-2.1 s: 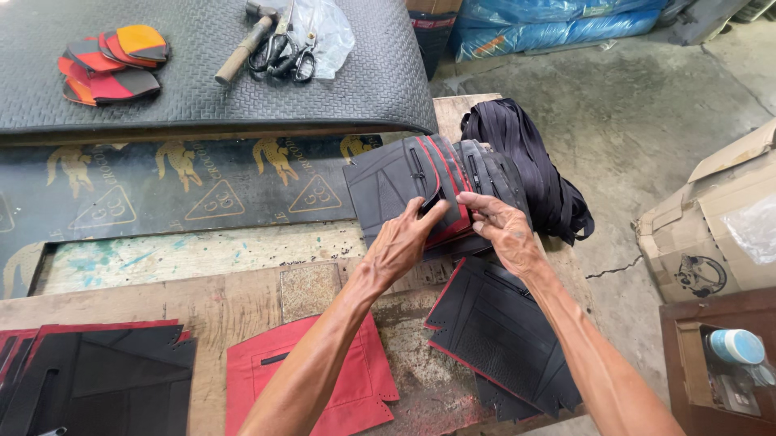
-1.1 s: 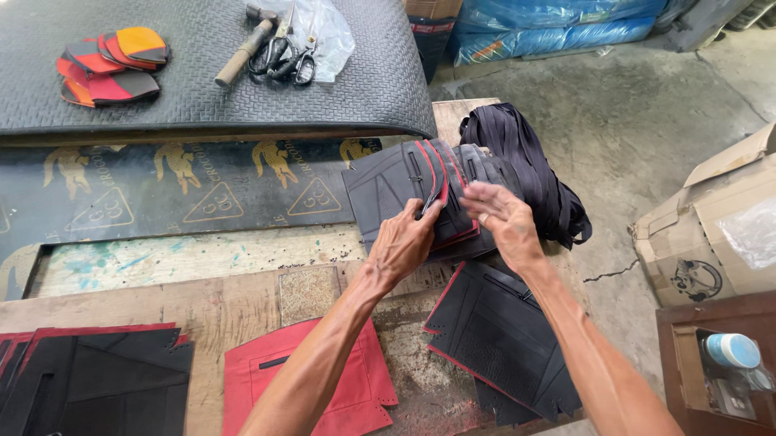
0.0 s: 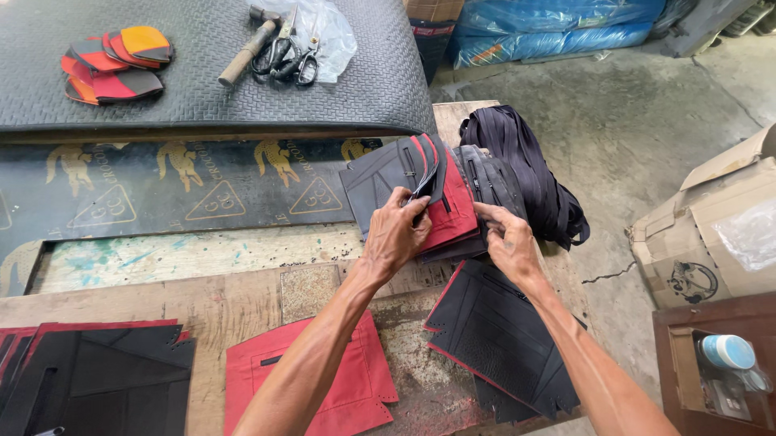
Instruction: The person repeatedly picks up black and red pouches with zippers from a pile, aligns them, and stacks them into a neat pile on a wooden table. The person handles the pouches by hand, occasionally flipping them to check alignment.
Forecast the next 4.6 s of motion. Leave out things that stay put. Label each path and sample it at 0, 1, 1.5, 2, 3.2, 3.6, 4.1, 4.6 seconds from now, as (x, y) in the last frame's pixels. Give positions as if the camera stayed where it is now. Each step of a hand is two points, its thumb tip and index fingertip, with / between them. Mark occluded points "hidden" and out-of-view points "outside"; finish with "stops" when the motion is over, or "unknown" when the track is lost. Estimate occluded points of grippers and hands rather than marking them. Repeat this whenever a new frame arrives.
first bunch of black and red zipper pouch panels: (403, 194) (406, 200) (403, 197) (401, 198) (189, 140) outside outside outside
left hand: (423, 218)/(425, 199) (443, 230)/(465, 206) (436, 229)/(436, 224) (431, 243)/(434, 235) (177, 166)/(172, 128) outside outside outside
right hand: (496, 231)/(477, 204) (492, 230)/(483, 190) (483, 211)/(480, 178) (451, 180)/(454, 182) (353, 237)/(350, 198) (388, 309)/(376, 289) (388, 306)/(378, 290) (362, 337)/(353, 301)

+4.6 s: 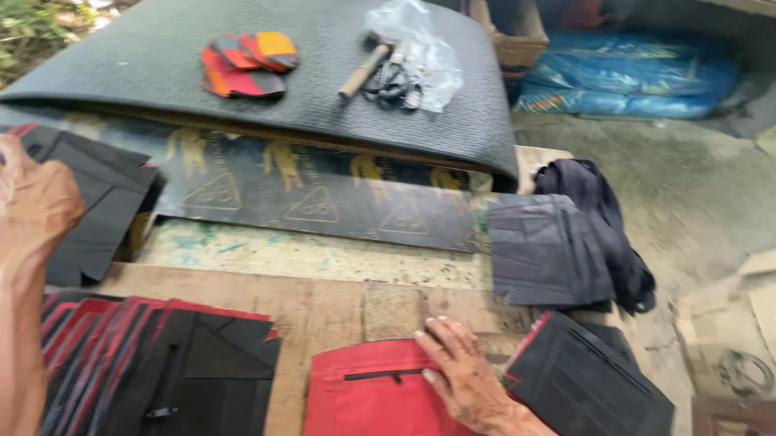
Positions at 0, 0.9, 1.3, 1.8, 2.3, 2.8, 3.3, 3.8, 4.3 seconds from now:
first bunch of black and red zipper pouch panels: (87, 200) (154, 204) stops
second bunch of black and red zipper pouch panels: (540, 251) (514, 234) (515, 234) (518, 233) (518, 232) (507, 237) (511, 230) (509, 238) (514, 238)
left hand: (107, 181)/(70, 140) (545, 292)/(541, 271) (506, 245)/(510, 222) (518, 257)/(530, 245) (554, 296)/(538, 265) (494, 249)/(500, 232) (533, 275)/(528, 247) (535, 277)/(529, 274) (545, 278)/(527, 276)
right hand: (430, 368)/(425, 330) (581, 288)/(572, 272) (577, 292)/(567, 276) (572, 293)/(563, 274) (572, 288)/(562, 265) (573, 291)/(562, 274) (572, 293)/(560, 269) (592, 287)/(584, 265) (572, 279)/(579, 255)

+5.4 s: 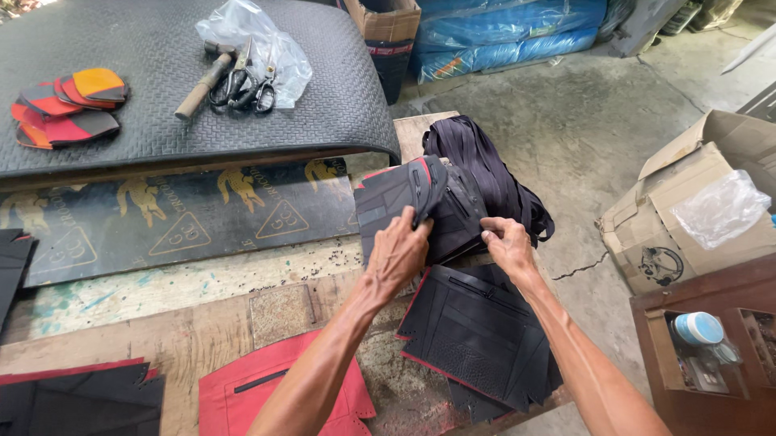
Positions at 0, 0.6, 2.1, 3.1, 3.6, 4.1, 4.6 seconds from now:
second bunch of black and red zipper pouch panels: (406, 211) (405, 212) (247, 303) outside outside outside outside
fanned stack of black zipper pouch panels: hidden hidden (412, 220) (435, 216) (441, 219) (423, 223) (421, 223)
red zipper lining panel: (284, 388) (284, 388) (284, 388) (284, 388) (284, 388) (284, 388) (289, 428)
left hand: (420, 238)/(426, 221) (434, 245)/(427, 237) (282, 304)/(294, 241) (4, 229)/outside outside outside (298, 401)/(287, 330)
right hand: (487, 234)/(485, 220) (458, 230)/(459, 205) (336, 309)/(319, 266) (463, 231)/(499, 215) (475, 228)/(490, 239) (464, 235)/(470, 217) (457, 232)/(472, 202)

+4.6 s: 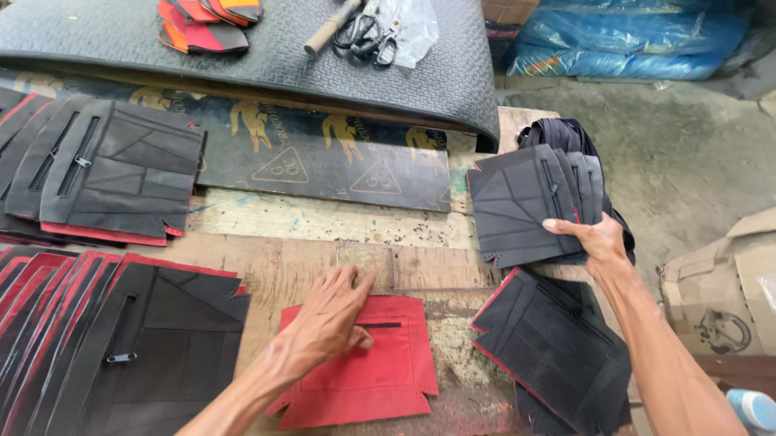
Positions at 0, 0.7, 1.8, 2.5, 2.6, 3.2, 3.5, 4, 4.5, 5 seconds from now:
fanned stack of black zipper pouch panels: (533, 206) (461, 229) (396, 265) stops
red zipper lining panel: (358, 360) (355, 398) stops
red zipper lining panel: hidden hidden (398, 272) (397, 267) (404, 281) (406, 284) (400, 272) (395, 244) (377, 395) (373, 397)
black zipper panel with red back: hidden hidden (371, 246) (372, 245) (373, 277) (376, 278) (369, 243) (270, 172) (290, 222) (355, 260)
left hand: (368, 339)/(370, 272) (369, 276)/(355, 233) (363, 250)/(366, 240) (356, 267)/(374, 254) (370, 282)/(386, 263) (383, 296)/(399, 271) (358, 275)/(372, 253) (250, 228)/(246, 208) (264, 255)/(263, 237) (357, 299)/(370, 278)
right hand: (550, 227)/(571, 202) (497, 246)/(508, 207) (453, 272)/(449, 257) (442, 289)/(444, 264) (442, 288)/(444, 264) (441, 288)/(444, 265) (440, 286)/(445, 257) (467, 275)/(459, 251) (423, 340)/(438, 333) (422, 350)/(437, 343)

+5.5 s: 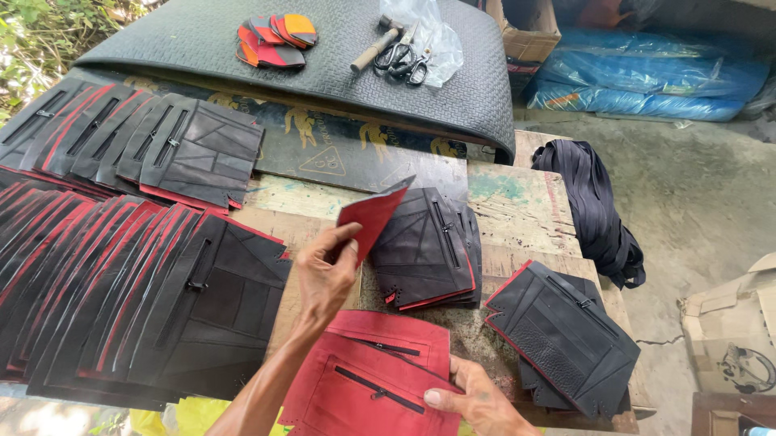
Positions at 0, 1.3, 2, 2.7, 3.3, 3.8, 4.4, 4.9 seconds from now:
red zipper lining panel: (390, 344) (568, 189) (579, 156) (557, 179) (544, 193) (505, 211) stops
red zipper lining panel: (370, 394) (525, 212) (538, 183) (519, 203) (514, 210) (618, 156) (444, 236) (417, 250)
black zipper panel with red back: (370, 220) (353, 149) (368, 160) (366, 168) (360, 165) (353, 164) (397, 242) (379, 217)
left hand: (352, 242)/(357, 224) (319, 158)/(313, 137) (334, 168)/(331, 148) (332, 174)/(331, 154) (325, 173)/(322, 154) (321, 174)/(320, 156) (416, 298)/(432, 281) (374, 257)/(387, 240)
right hand: (428, 396)/(414, 359) (582, 224)/(594, 194) (585, 197)/(601, 180) (539, 239)/(527, 224) (566, 217)/(577, 195) (648, 183)/(655, 195) (459, 273)/(461, 249) (454, 272)/(454, 249)

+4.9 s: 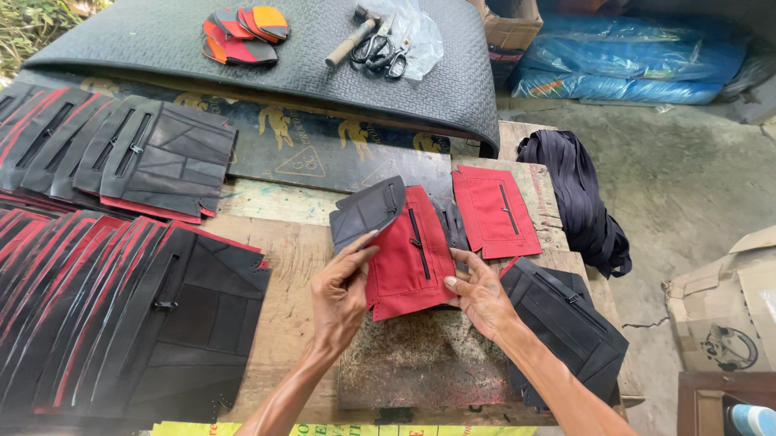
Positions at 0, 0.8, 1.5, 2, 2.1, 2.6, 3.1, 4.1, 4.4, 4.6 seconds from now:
red zipper lining panel: (407, 254) (440, 240) (410, 355) hidden hidden hidden hidden hidden hidden hidden
black zipper panel with red back: (366, 224) (393, 247) (410, 358) (403, 328) (403, 317) (412, 277) (393, 268) (386, 279) (396, 313) (377, 299)
left hand: (363, 266)/(376, 248) (419, 320)/(441, 298) (366, 363)/(362, 347) (349, 315)/(349, 289) (348, 310)/(348, 277) (342, 250)/(360, 238) (321, 235)/(338, 233) (319, 272)/(289, 225) (348, 304)/(354, 261) (331, 270)/(338, 250)
right hand: (446, 277)/(446, 252) (451, 271)/(448, 250) (465, 365)/(474, 339) (472, 310)/(470, 288) (476, 294)/(470, 274) (485, 256)/(477, 241) (468, 259)/(451, 229) (440, 310)/(441, 285) (436, 317)/(432, 294) (446, 284)/(446, 260)

